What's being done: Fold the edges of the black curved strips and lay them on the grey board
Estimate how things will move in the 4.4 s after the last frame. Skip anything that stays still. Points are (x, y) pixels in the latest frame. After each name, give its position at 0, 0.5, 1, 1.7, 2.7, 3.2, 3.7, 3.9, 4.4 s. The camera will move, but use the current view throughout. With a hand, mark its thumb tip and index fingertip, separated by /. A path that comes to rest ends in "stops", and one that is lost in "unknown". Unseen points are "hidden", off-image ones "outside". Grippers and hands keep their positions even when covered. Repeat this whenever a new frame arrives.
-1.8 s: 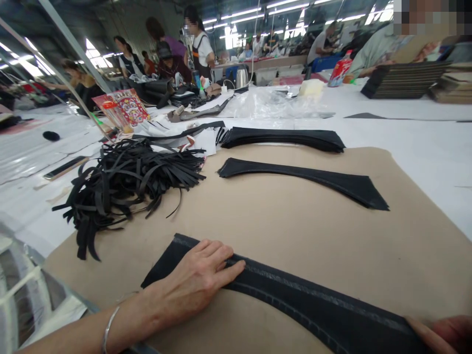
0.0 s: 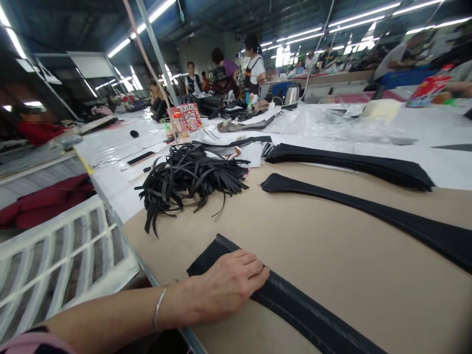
black curved strip: (310, 317) (301, 312) (294, 304) (295, 300) (287, 294) (280, 291) (290, 300) stops
left hand: (258, 285)/(270, 277) (209, 242)/(226, 242) (223, 237)/(229, 235) (222, 237)/(225, 242) (218, 244)/(230, 244) (222, 251)/(241, 253) (230, 261)/(247, 260) (233, 264)/(257, 265) (248, 276)/(269, 276)

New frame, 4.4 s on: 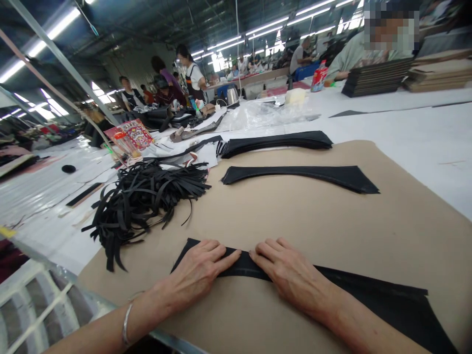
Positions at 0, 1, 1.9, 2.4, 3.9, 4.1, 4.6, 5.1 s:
black curved strip: (258, 265) (280, 271) (280, 272) (287, 277) stops
left hand: (222, 263)/(239, 254) (241, 268)/(263, 257) (240, 267)/(259, 258) (266, 274)/(288, 261) (313, 284)/(335, 271) (315, 286)/(337, 274) (312, 282)/(352, 274) (329, 287)/(364, 280)
right hand: (262, 265)/(252, 260) (293, 266)/(291, 270) (301, 273)/(290, 269) (301, 274)/(293, 272) (348, 287)/(338, 279) (362, 286)/(351, 281) (420, 305)/(396, 292) outside/(419, 283)

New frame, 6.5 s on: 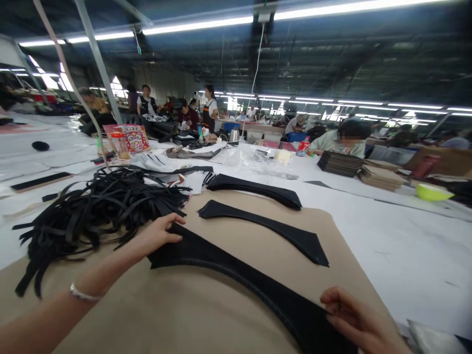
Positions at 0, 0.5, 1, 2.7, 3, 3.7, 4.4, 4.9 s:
black curved strip: (232, 267) (263, 219) (263, 219) (308, 261) stops
left hand: (185, 238)/(185, 226) (220, 198)/(217, 195) (254, 226)/(253, 214) outside unknown

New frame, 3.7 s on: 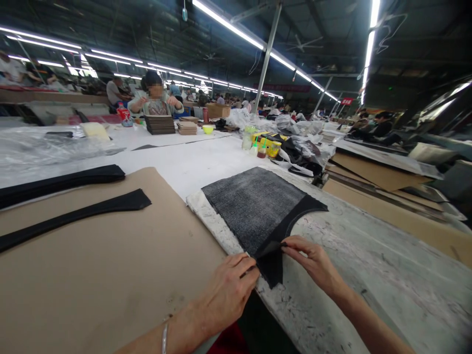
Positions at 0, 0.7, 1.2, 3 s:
left hand: (253, 281)/(263, 277) (265, 275)/(264, 270) (244, 242)/(250, 254) unknown

